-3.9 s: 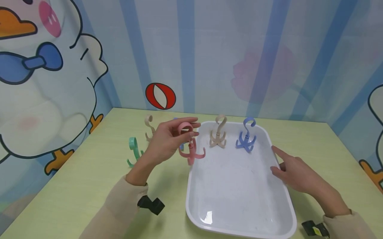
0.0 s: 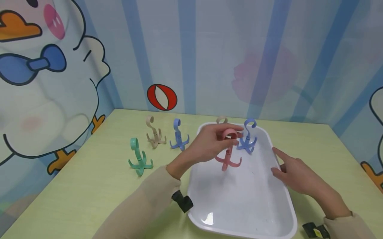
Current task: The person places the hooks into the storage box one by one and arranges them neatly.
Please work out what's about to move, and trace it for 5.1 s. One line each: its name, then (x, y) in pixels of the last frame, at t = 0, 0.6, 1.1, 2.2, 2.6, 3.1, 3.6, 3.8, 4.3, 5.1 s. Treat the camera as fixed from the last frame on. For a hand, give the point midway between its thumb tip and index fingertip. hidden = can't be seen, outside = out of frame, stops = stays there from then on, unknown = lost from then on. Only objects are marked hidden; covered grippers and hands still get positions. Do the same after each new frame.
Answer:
pink plastic hook: (229, 155) (237, 155) (241, 158) (248, 164) stops
left hand: (236, 136) (244, 137) (249, 141) (254, 149) (256, 149) (255, 150) (256, 151) (256, 151) (252, 146) (234, 138)

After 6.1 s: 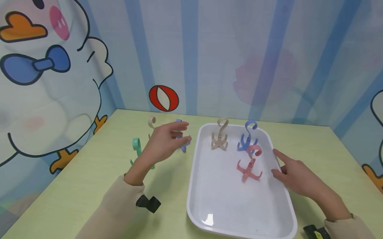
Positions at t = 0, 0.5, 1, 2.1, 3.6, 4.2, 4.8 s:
green plastic hook: (139, 152) (139, 152) (139, 152) (140, 159) (149, 154) (153, 152) (157, 152)
left hand: (189, 130) (169, 129) (157, 128) (145, 136) (158, 134) (163, 133) (166, 131)

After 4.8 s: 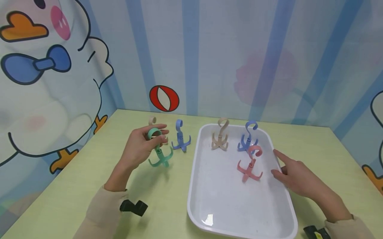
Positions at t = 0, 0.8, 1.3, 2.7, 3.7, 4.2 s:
green plastic hook: (159, 152) (164, 151) (168, 150) (186, 151) (207, 151) (214, 155)
left hand: (167, 131) (173, 130) (177, 130) (194, 130) (215, 132) (224, 138)

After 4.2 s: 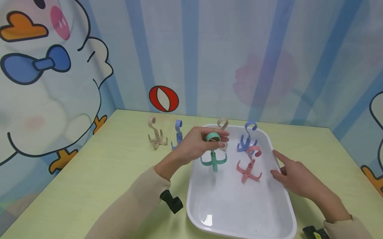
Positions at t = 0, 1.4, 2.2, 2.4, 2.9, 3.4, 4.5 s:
left hand: (223, 139) (231, 144) (231, 145) (231, 142) (224, 131) (214, 123) (189, 116)

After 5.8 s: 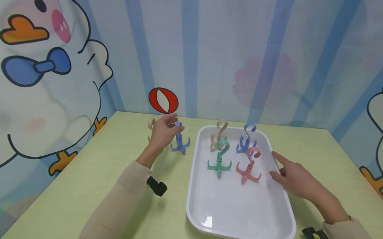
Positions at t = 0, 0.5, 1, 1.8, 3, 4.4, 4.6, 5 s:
blue plastic hook: (179, 138) (179, 139) (180, 140) (180, 139) (177, 137) (179, 144) (182, 145) (183, 146)
left hand: (181, 121) (183, 125) (185, 131) (184, 128) (181, 124) (185, 128) (186, 129) (189, 130)

